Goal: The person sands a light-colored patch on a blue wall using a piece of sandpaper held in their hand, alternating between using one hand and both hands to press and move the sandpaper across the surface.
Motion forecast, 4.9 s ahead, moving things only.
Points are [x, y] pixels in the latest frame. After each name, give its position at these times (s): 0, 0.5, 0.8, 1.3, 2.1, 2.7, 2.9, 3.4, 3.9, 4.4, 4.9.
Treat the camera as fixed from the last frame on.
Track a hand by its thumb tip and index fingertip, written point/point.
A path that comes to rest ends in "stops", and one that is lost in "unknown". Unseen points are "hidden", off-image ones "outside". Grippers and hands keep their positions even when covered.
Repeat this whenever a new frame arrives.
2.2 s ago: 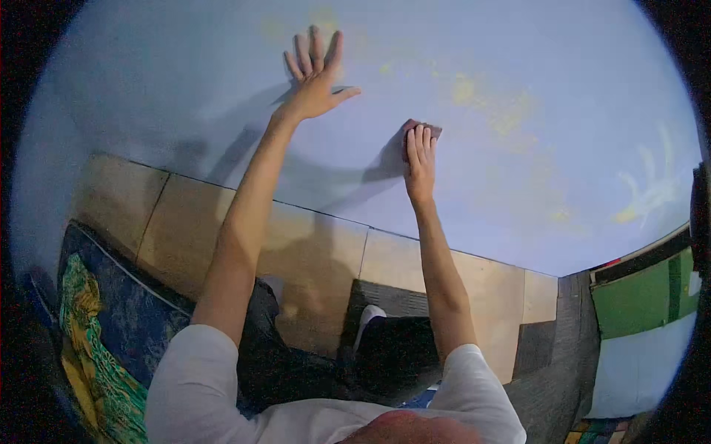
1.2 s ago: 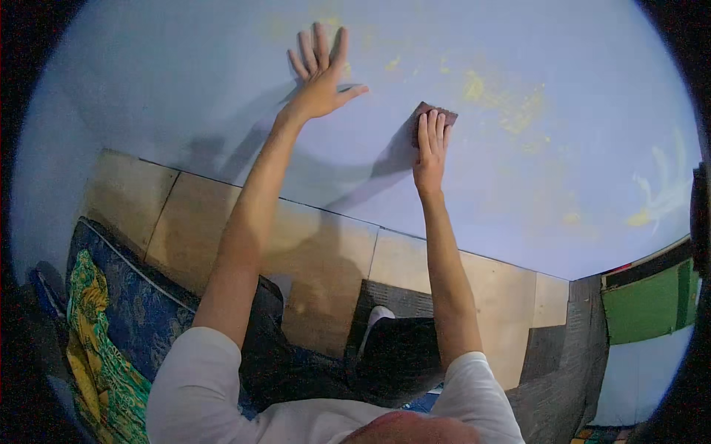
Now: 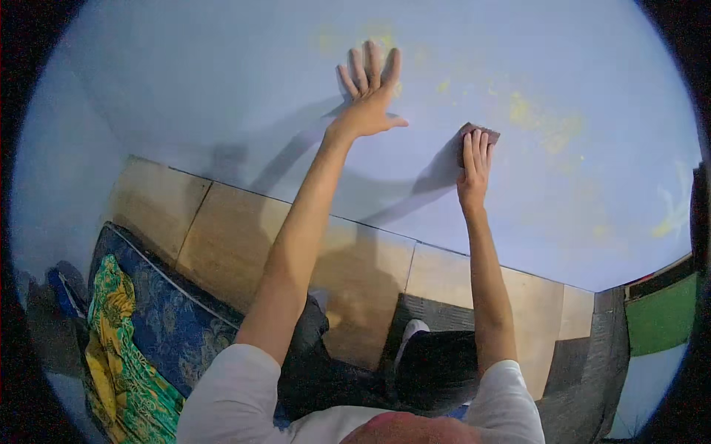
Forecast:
brown folded sandpaper: [478, 140] [469, 144] [460, 151] [462, 152] [459, 151] [462, 148] [462, 147] [466, 136] [456, 133] [441, 131] [449, 153]
right hand: [465, 158]/[468, 133] [457, 163]/[458, 137] [452, 171]/[450, 146] [452, 174]/[450, 147] [449, 171]/[448, 144] [453, 167]/[451, 142] [452, 166]/[450, 141] [453, 156]/[454, 129] [443, 152]/[448, 125] [433, 159]/[432, 132] [444, 174]/[442, 150]

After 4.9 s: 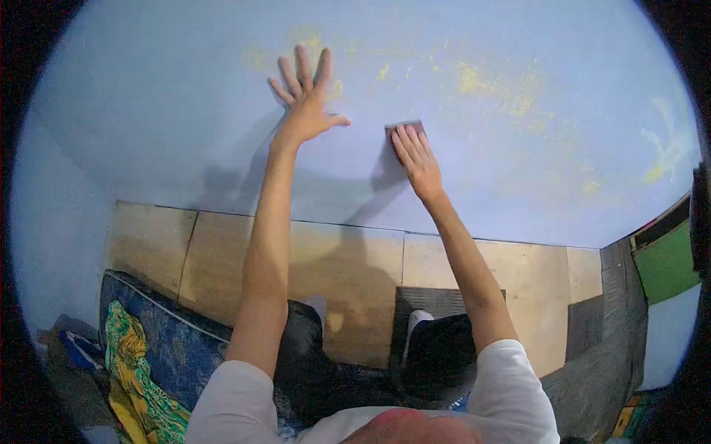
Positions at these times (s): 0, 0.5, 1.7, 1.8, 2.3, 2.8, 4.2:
brown folded sandpaper: [405, 137] [398, 140] [416, 162] [415, 162] [426, 165] [443, 146] [435, 163]
right hand: [405, 159]/[396, 136] [398, 159]/[389, 136] [414, 179]/[405, 157] [413, 180]/[404, 158] [420, 180]/[414, 159] [433, 162]/[435, 139] [428, 177]/[428, 154]

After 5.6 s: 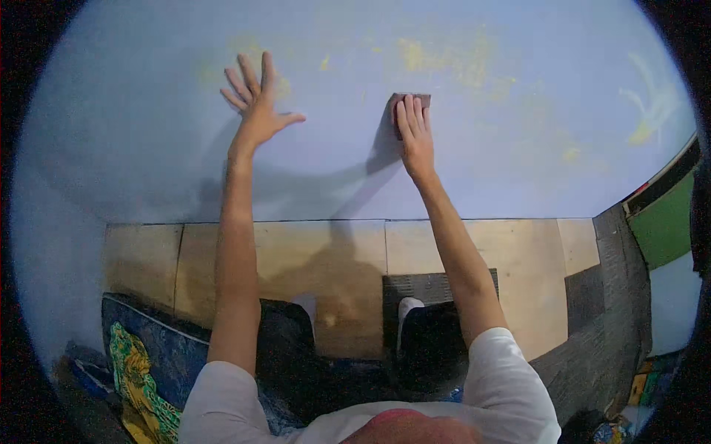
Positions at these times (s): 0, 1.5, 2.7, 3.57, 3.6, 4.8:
brown folded sandpaper: [411, 110] [409, 130] [400, 129] [399, 147] [400, 146] [397, 121]
left hand: [302, 116]/[266, 56] [317, 116]/[283, 52] stops
right hand: [406, 135]/[399, 107] [403, 148]/[398, 125] [397, 149]/[388, 124] [399, 162]/[388, 141] [400, 162]/[389, 141] [399, 140]/[387, 119]

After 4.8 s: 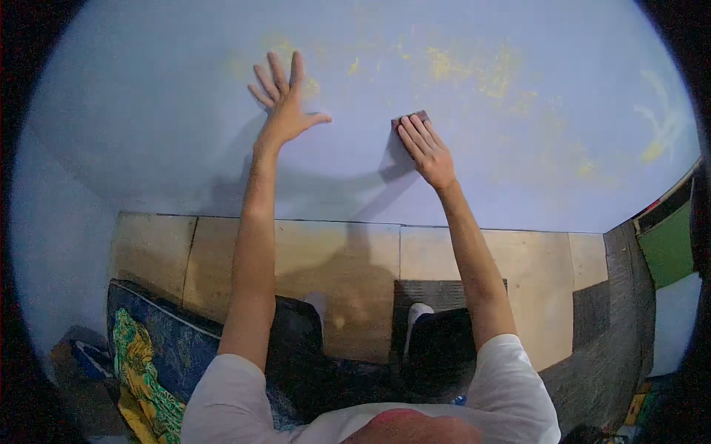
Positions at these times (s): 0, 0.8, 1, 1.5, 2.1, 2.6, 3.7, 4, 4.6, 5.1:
brown folded sandpaper: [412, 128] [409, 133] [408, 138] [403, 123] [381, 119] [386, 124] [403, 139] [427, 156] [421, 146] [416, 132]
right hand: [414, 147]/[402, 125] [407, 151]/[398, 126] [407, 156]/[397, 131] [400, 146]/[391, 118] [378, 144]/[369, 114] [389, 146]/[375, 121] [405, 157]/[395, 134] [425, 168]/[412, 149] [421, 162]/[412, 139] [416, 151]/[406, 126]

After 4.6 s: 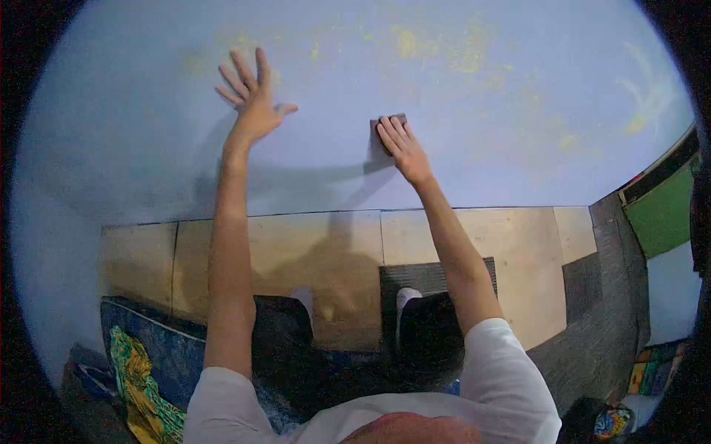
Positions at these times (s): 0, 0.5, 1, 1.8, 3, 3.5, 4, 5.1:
brown folded sandpaper: [390, 130] [383, 117] [385, 113] [395, 133] [389, 134] [392, 133] [391, 118] [403, 97]
left hand: [298, 106]/[262, 52] [326, 132]/[304, 77] [326, 133]/[301, 76] [331, 132]/[309, 75] [335, 112]/[311, 73] [339, 126]/[312, 72] [336, 128]/[307, 73] [332, 128]/[305, 75]
right hand: [391, 147]/[379, 124] [385, 136]/[371, 111] [384, 135]/[375, 107] [391, 150]/[382, 124] [388, 149]/[377, 127] [392, 147]/[378, 125] [393, 137]/[380, 113] [401, 117]/[391, 91]

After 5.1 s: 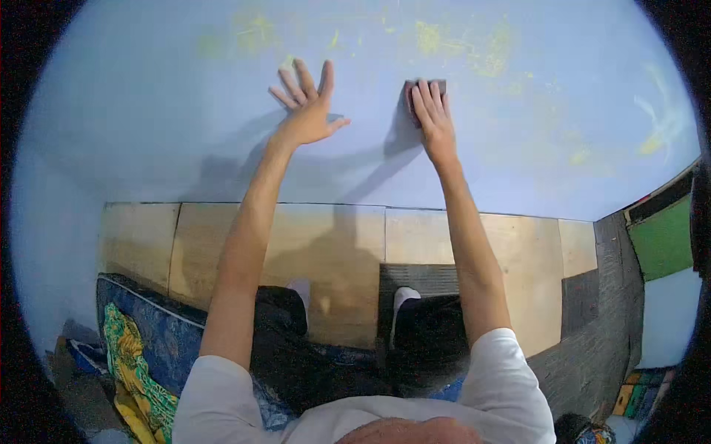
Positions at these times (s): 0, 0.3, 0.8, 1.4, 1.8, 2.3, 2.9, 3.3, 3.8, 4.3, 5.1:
brown folded sandpaper: [425, 97] [421, 132] [414, 124] [408, 132] [401, 101] [397, 98] [398, 96] [402, 127] [402, 127] [411, 118] [383, 99]
right hand: [421, 117]/[414, 89] [415, 147]/[410, 121] [407, 138]/[402, 112] [404, 147]/[396, 122] [398, 120]/[388, 94] [398, 121]/[385, 93] [395, 118]/[385, 89] [399, 143]/[388, 117] [400, 143]/[391, 119] [404, 131]/[398, 107] [385, 122]/[373, 98]

